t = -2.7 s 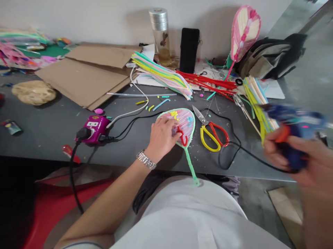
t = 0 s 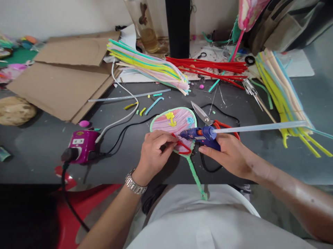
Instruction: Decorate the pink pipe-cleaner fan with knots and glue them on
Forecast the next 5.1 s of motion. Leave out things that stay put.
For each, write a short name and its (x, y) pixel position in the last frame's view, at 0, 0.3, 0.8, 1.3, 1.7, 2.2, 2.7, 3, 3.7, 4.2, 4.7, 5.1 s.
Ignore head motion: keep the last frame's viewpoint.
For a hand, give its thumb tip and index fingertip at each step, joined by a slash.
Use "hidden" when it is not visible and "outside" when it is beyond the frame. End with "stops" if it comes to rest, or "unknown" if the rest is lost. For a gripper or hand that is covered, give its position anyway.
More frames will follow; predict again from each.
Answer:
blue hot glue gun: (203, 136) (204, 140) (206, 145) (205, 143) (209, 146) (212, 149) (216, 154) (217, 157) (214, 154) (213, 148) (210, 148) (210, 148)
right hand: (199, 146)/(195, 141) (201, 150)/(205, 153) (204, 156)/(206, 156) (204, 154)/(206, 153) (206, 157)/(205, 153) (208, 161)/(205, 149) (211, 169)/(213, 163) (214, 172)/(217, 169) (209, 167)/(210, 160) (208, 161)/(207, 153) (206, 161)/(204, 150) (206, 162)/(207, 153)

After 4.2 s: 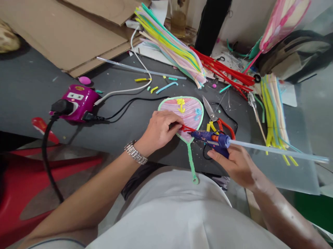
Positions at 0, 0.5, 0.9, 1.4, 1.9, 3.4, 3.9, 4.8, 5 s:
blue hot glue gun: (214, 140) (213, 139) (211, 139) (213, 144) (214, 149) (216, 150) (217, 147) (218, 142) (218, 142)
right hand: (209, 149)/(206, 144) (207, 149)/(205, 140) (207, 149)/(206, 144) (208, 154)/(206, 146) (210, 160)/(211, 158) (211, 160)/(212, 158) (212, 157)/(211, 154) (213, 153)/(210, 145) (213, 152)/(211, 146)

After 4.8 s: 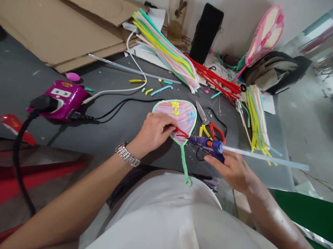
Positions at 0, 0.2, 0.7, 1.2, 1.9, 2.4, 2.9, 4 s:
blue hot glue gun: (210, 145) (210, 144) (209, 145) (209, 145) (209, 148) (210, 144) (209, 150) (204, 139)
right hand: (206, 155)/(202, 147) (206, 154)/(203, 148) (206, 155)/(203, 150) (206, 155)/(203, 149) (205, 158)/(203, 155) (206, 155)/(205, 151) (204, 161)/(201, 154) (198, 149)/(196, 142)

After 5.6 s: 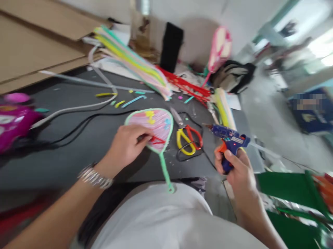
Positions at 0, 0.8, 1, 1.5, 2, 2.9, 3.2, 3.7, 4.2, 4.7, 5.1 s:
blue hot glue gun: (229, 138) (244, 140) stops
right hand: (225, 150)/(220, 151) (235, 141)/(232, 139) (172, 146)/(166, 143) (162, 147)/(156, 151) (165, 146)/(158, 144) (163, 138)/(155, 137) (161, 138)/(155, 136) (156, 139)/(157, 139) (156, 139)/(157, 136) (162, 141)/(157, 138) (161, 141)/(155, 138)

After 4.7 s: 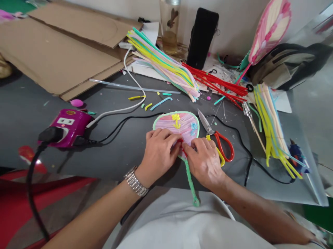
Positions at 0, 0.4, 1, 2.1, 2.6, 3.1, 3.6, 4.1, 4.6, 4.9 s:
left hand: (180, 142)/(182, 139) (179, 141)/(182, 139) (178, 142)/(182, 139) (177, 143)/(183, 142) (181, 144)/(182, 145) (182, 144)/(182, 147) (183, 146)/(182, 147) stops
right hand: (188, 149)/(183, 145) (188, 149)/(181, 144) (187, 149)/(182, 144) (189, 147)/(181, 144) (191, 157)/(190, 159) (191, 158)/(189, 164) (187, 157)/(185, 164) (191, 159)/(191, 161) (191, 159)/(190, 161) (194, 160)/(192, 163)

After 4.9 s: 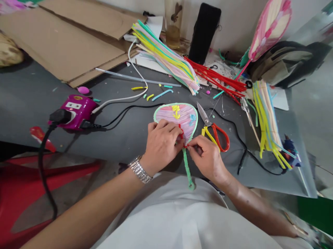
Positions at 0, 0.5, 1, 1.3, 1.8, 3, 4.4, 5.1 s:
right hand: (191, 147)/(188, 150) (192, 146)/(191, 150) (192, 144)/(190, 147) (192, 143)/(189, 146) (193, 142)/(188, 144) (193, 139)/(190, 143) (193, 143)/(188, 142) (194, 145)/(188, 139)

